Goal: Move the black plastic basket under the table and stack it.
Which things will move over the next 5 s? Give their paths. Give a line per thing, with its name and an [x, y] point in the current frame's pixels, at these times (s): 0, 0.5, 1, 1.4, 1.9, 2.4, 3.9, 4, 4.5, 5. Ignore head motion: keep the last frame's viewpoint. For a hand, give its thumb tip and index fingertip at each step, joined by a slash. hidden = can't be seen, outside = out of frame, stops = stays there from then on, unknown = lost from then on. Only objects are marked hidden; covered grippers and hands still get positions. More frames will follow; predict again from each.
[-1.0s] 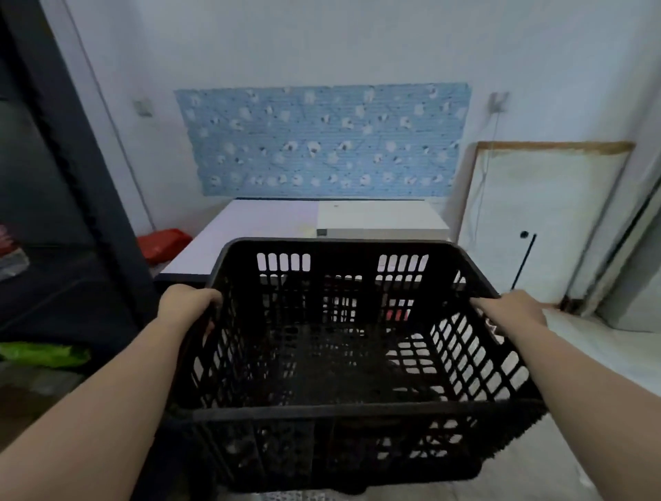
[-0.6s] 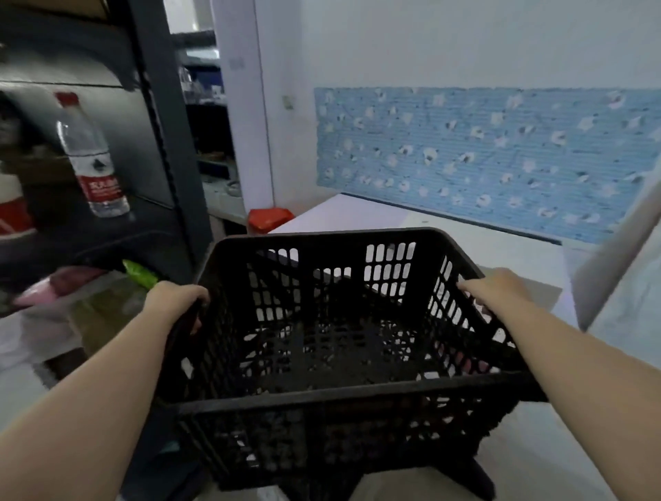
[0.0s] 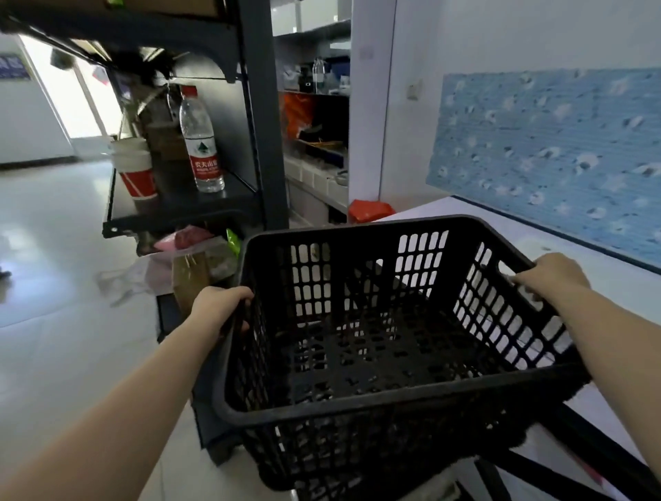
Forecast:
large black plastic basket: [387, 346] [401, 340] [390, 334] [382, 335] [388, 333] [385, 331] [367, 332] [364, 337] [384, 365] [420, 387]
shallow black plastic basket: hidden [420, 466] [420, 466] [420, 466] [420, 466] [431, 460] [390, 489] [395, 495] outside outside
left hand: [253, 298]/[248, 309] [282, 320]/[281, 326] [272, 321]/[276, 325] [267, 325]/[265, 328] unknown
right hand: [508, 277]/[524, 292] [502, 254]/[508, 255] [499, 252]/[498, 253] [491, 257]/[492, 256] unknown

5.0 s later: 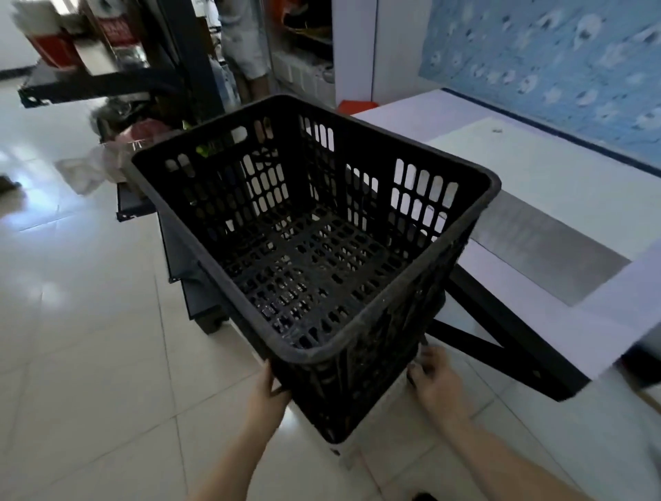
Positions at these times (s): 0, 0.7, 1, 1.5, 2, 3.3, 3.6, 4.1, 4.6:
large black plastic basket: [315, 243] [318, 251] [313, 255] [323, 254] [320, 255] [374, 244] [376, 245] [385, 239] [382, 240]
shallow black plastic basket: [346, 393] [385, 382] [381, 396] [388, 405] [386, 405] [440, 392] [436, 392] stops
white plastic basket: [351, 434] [400, 405] [401, 420] [412, 439] [417, 441] [463, 426] [459, 426] [445, 419] [447, 422]
left hand: [283, 397]/[272, 364] [347, 405]/[318, 397] [330, 417]/[308, 414] [331, 427]/[309, 409] [338, 427]/[314, 413] [392, 403]/[372, 398] [383, 401]/[366, 406] [384, 391]/[371, 384] [382, 400]/[349, 377]
right hand: [408, 363]/[413, 350] [419, 321]/[423, 284] [423, 339]/[432, 309] [449, 359]/[461, 329] [438, 359]/[461, 315] [488, 334]/[490, 281] [489, 332]/[492, 284] [490, 327]/[492, 287] [486, 330]/[485, 299]

